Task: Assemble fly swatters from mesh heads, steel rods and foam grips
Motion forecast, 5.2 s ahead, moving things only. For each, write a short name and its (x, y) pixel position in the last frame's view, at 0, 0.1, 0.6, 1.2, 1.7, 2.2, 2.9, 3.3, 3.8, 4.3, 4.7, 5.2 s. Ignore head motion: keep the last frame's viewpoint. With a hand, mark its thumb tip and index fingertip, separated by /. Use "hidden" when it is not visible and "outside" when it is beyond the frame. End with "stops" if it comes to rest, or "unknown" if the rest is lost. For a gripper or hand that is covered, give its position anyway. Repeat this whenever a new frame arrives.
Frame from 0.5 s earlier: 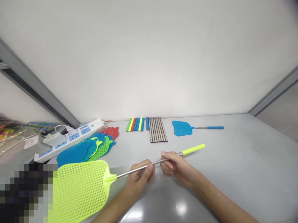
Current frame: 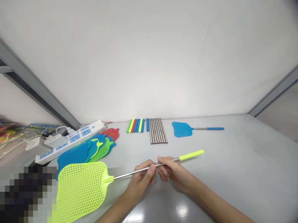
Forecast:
neon yellow fly swatter with steel rod: (136, 172) (136, 171) (136, 169) (136, 170) (137, 168) (138, 165) (139, 163) (139, 163) (141, 161) (145, 156) (144, 169) (142, 163)
left hand: (156, 165)/(158, 175) (156, 165)/(157, 174) (156, 164)/(155, 171) (154, 165)/(160, 175) (154, 164)/(157, 176) (154, 162)/(155, 174) (154, 160)/(156, 171) (153, 160)/(158, 167) (152, 159)/(157, 174) (157, 163)/(158, 183) (158, 168)/(163, 174) (156, 166)/(161, 172)
right hand: (161, 158)/(169, 174) (160, 158)/(168, 175) (160, 157)/(164, 176) (160, 156)/(164, 174) (161, 156)/(164, 173) (161, 155)/(165, 171) (161, 155)/(165, 170) (161, 154)/(166, 169) (163, 154)/(167, 168) (166, 152)/(170, 166) (166, 151)/(170, 168) (167, 147)/(167, 166)

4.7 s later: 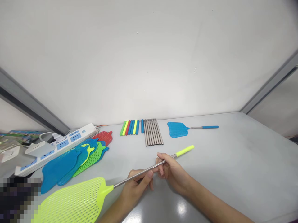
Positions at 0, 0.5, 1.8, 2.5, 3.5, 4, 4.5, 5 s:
neon yellow fly swatter with steel rod: (137, 176) (135, 169) (135, 164) (138, 162) (138, 161) (128, 179) (131, 174) (132, 171)
left hand: (152, 173)/(158, 179) (150, 171)/(156, 176) (147, 162)/(150, 172) (145, 161)/(149, 168) (145, 160)/(150, 165) (151, 166)/(149, 178) (131, 158)/(149, 178) (135, 156)/(150, 180)
right hand: (161, 154)/(165, 173) (161, 150)/(162, 171) (156, 155)/(156, 171) (159, 154)/(160, 168) (159, 154)/(159, 168) (152, 164)/(151, 187) (150, 167)/(152, 190) (154, 164)/(161, 176)

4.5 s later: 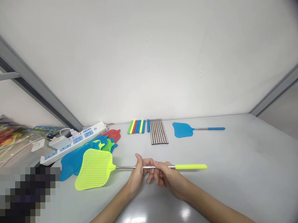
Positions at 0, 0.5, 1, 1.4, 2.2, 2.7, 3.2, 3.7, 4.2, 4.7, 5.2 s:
neon yellow fly swatter with steel rod: (139, 167) (140, 165) (141, 163) (141, 161) (141, 157) (141, 155) (140, 157) (132, 164) (128, 168) (129, 166) (130, 165)
left hand: (139, 153)/(155, 173) (142, 151)/(155, 174) (144, 149)/(155, 171) (144, 148)/(153, 170) (140, 147)/(148, 167) (138, 145)/(144, 165) (138, 145)/(144, 165) (152, 155)/(150, 168) (155, 158)/(158, 174) (154, 156)/(162, 169) (155, 155)/(160, 168)
right hand: (156, 162)/(158, 183) (159, 160)/(166, 171) (163, 156)/(171, 164) (164, 154)/(172, 162) (169, 149)/(177, 156) (171, 148)/(179, 154) (170, 150)/(177, 157) (162, 155)/(166, 168) (159, 159)/(162, 173) (159, 158)/(162, 170) (160, 158)/(164, 167)

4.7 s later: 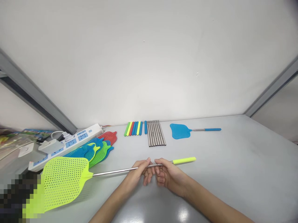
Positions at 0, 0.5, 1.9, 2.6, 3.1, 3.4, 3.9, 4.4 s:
neon yellow fly swatter with steel rod: (126, 170) (127, 168) (140, 154) (140, 155) (144, 151) (144, 152) (143, 154) (143, 154)
left hand: (152, 159)/(159, 172) (153, 158)/(158, 172) (154, 144)/(164, 160) (153, 143)/(159, 160) (150, 141)/(156, 157) (157, 145)/(160, 157) (163, 151)/(160, 155) (161, 150)/(161, 156)
right hand: (157, 161)/(159, 173) (158, 160)/(161, 170) (167, 149)/(172, 159) (167, 149)/(173, 157) (171, 145)/(177, 154) stops

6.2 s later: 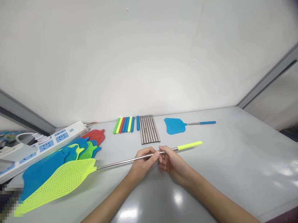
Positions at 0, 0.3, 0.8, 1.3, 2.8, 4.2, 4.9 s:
neon yellow fly swatter with steel rod: (129, 161) (129, 161) (125, 163) (127, 167) (135, 175) (136, 169) (133, 165)
left hand: (159, 153)/(159, 161) (159, 153)/(157, 162) (158, 152)/(159, 164) (159, 153)/(162, 165) (161, 157)/(150, 167) (157, 154)/(150, 168) (150, 153)/(145, 168)
right hand: (161, 147)/(164, 162) (160, 148)/(162, 163) (157, 152)/(163, 164) (158, 151)/(166, 162) (165, 148)/(176, 153) (172, 142)/(182, 146) (174, 139)/(184, 143)

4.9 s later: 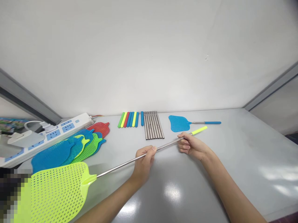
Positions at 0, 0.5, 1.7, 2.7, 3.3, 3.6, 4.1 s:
neon yellow fly swatter with steel rod: (138, 158) (139, 158) (126, 147) (115, 151) stops
left hand: (154, 148)/(149, 162) (152, 146)/(147, 161) (153, 142)/(152, 154) (153, 143)/(152, 158) stops
right hand: (179, 136)/(189, 141) (180, 134)/(190, 140) (169, 140)/(172, 153) (164, 142)/(169, 155) (164, 144)/(171, 153) stops

